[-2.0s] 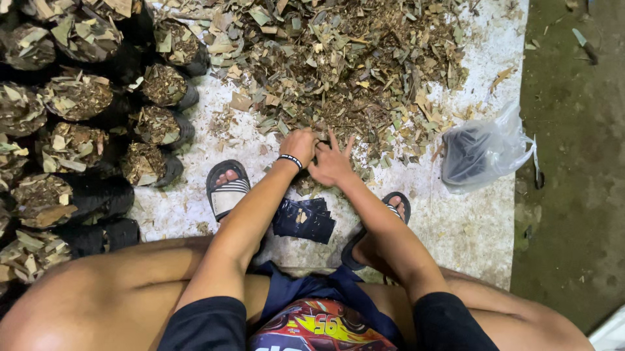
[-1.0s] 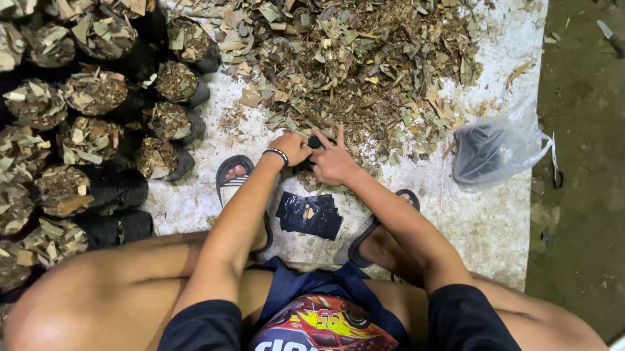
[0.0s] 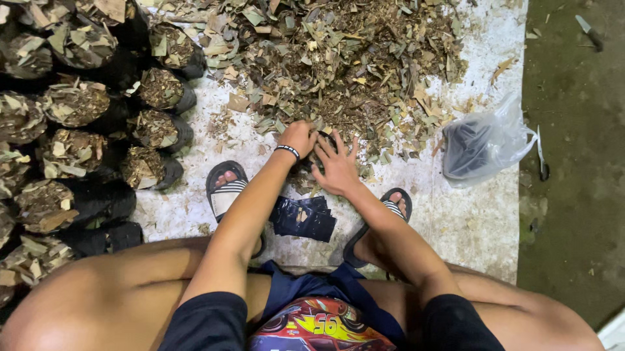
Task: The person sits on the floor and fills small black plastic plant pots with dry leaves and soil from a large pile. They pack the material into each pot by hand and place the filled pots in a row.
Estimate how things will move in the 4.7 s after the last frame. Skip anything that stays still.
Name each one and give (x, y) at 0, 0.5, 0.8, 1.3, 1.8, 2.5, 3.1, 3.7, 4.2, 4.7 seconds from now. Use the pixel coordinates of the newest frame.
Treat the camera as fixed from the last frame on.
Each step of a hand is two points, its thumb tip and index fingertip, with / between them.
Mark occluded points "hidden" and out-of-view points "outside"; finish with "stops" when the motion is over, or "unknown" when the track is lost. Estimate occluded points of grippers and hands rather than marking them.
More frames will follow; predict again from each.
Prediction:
small black plastic plant pot: (318, 150) (312, 150) (315, 149) (318, 149) (316, 151) (315, 144) (313, 139) (310, 145) stops
left hand: (315, 134)/(313, 130) (303, 138)/(311, 129) (312, 135)/(315, 122) (308, 136)/(308, 128) (313, 133)/(317, 130) (302, 138)/(299, 127) (300, 120)/(291, 113) (303, 115)/(299, 114) (308, 128)/(307, 116) (299, 136)/(307, 130)
right hand: (314, 168)/(316, 143) (307, 167)/(311, 150) (325, 158)/(320, 146) (326, 160)/(329, 137) (306, 167)/(316, 141) (316, 152)/(321, 133) (347, 109)/(348, 101) (331, 104)/(333, 94) (389, 75)/(397, 69) (320, 127)/(320, 99)

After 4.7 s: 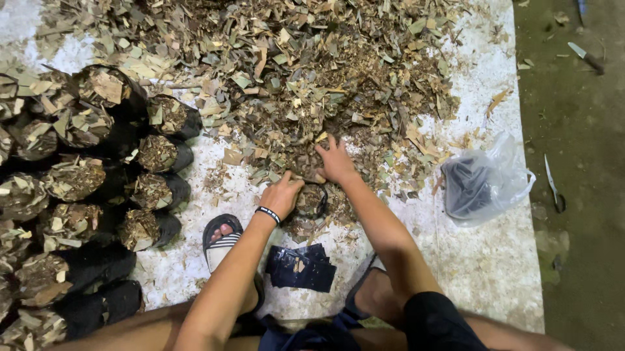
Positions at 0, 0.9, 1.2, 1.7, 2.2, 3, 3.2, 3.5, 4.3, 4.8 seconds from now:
small black plastic plant pot: (309, 200) (307, 193) (308, 193) (311, 187) (315, 188) (314, 187) (315, 183) (316, 185) (311, 187) (310, 186)
left hand: (295, 189)/(302, 182) (300, 186)/(305, 169) (299, 188)/(308, 168) (298, 185)/(306, 171) (299, 175)/(297, 166) (311, 173)/(316, 161) (311, 167)/(315, 163) (311, 170)/(313, 167) (299, 184)/(302, 175) (296, 181)/(300, 170)
right hand: (319, 174)/(316, 146) (318, 204)/(300, 186) (324, 209)/(312, 185) (305, 216)/(308, 192) (337, 191)/(334, 179) (305, 210)/(312, 177) (302, 207)/(313, 174) (301, 195)/(312, 174) (320, 167)/(292, 153) (338, 160)/(337, 152)

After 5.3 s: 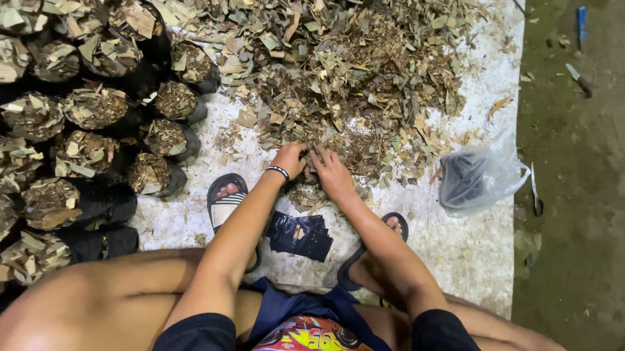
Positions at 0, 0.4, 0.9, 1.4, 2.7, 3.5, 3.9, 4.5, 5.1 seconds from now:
right hand: (321, 168)/(311, 149) (319, 194)/(316, 160) (308, 193)/(311, 160) (331, 186)/(334, 168) (306, 189)/(309, 164) (304, 190)/(313, 157) (303, 185)/(314, 157) (331, 182)/(341, 165) (311, 196)/(319, 164)

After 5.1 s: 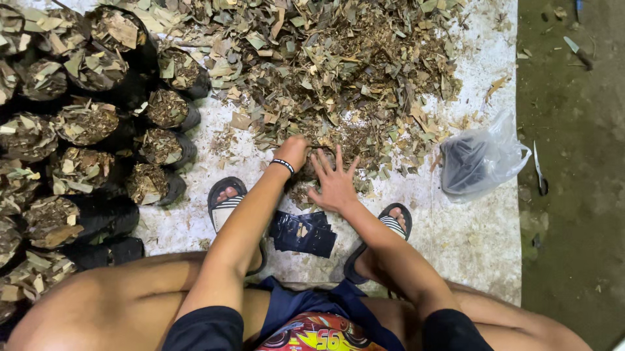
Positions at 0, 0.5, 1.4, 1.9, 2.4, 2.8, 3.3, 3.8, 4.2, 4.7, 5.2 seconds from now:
left hand: (306, 151)/(309, 146) (306, 148)/(308, 144) (316, 145)/(309, 134) (305, 153)/(316, 138) (314, 148)/(311, 143) (306, 149)/(300, 146) (304, 157)/(298, 153) (300, 156)/(301, 148) (305, 155)/(307, 150) (299, 138)/(294, 120) (317, 151)/(318, 137)
right hand: (308, 189)/(314, 156) (303, 182)/(308, 158) (325, 181)/(329, 154) (303, 188)/(312, 154) (344, 157)/(351, 135) (337, 173)/(331, 152) (324, 165)/(315, 149) (317, 193)/(312, 161) (312, 196)/(311, 163) (337, 167)/(331, 153) (327, 154)/(323, 140)

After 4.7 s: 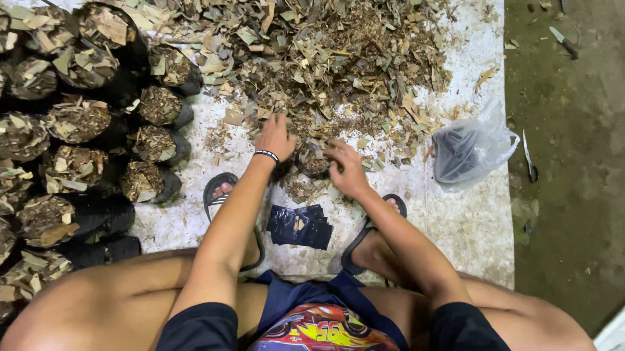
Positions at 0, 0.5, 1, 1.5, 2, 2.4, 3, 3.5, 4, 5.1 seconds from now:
small black plastic plant pot: (311, 159) (314, 158) (309, 159) (309, 161) (317, 162) (309, 165) (308, 169) (307, 162) (304, 159) (297, 167)
left hand: (294, 137)/(288, 120) (313, 149)/(313, 136) (306, 142)/(306, 137) (306, 144)/(309, 139) (312, 144)/(308, 135) (302, 148)/(290, 145) (302, 196)/(309, 149) (311, 176)/(293, 138) (311, 170)/(290, 137) (291, 151)/(292, 148)
right hand: (333, 165)/(326, 151) (322, 152)/(318, 139) (309, 179)/(312, 149) (305, 185)/(311, 150) (328, 171)/(344, 156) (332, 164)/(339, 145) (328, 184)/(326, 170) (337, 165)/(339, 156) (337, 154)/(337, 136) (315, 192)/(300, 164)

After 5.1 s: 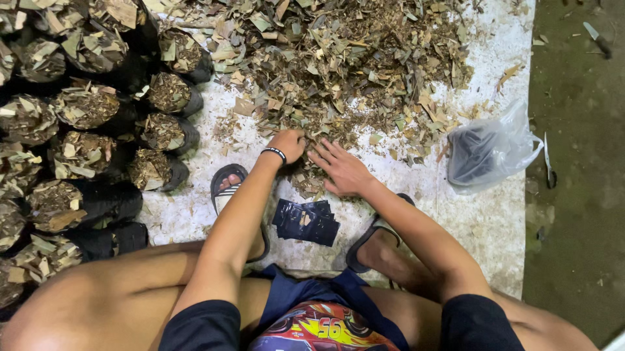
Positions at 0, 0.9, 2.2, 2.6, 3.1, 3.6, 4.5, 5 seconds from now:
small black plastic plant pot: (310, 156) (308, 152) (309, 156) (317, 158) (323, 159) (317, 164) (319, 155) (321, 156)
left hand: (304, 139)/(304, 137) (297, 131)/(296, 133) (303, 151)/(301, 150) (314, 135)/(310, 124) (313, 143)/(300, 143) (315, 155)/(312, 145) (312, 142)/(311, 138) (308, 147)/(310, 142)
right hand: (326, 181)/(312, 152) (318, 177)/(308, 158) (307, 190)/(308, 161) (323, 175)/(319, 161) (344, 153)/(342, 141) (331, 168)/(333, 144) (318, 185)/(319, 150) (311, 185)/(317, 154)

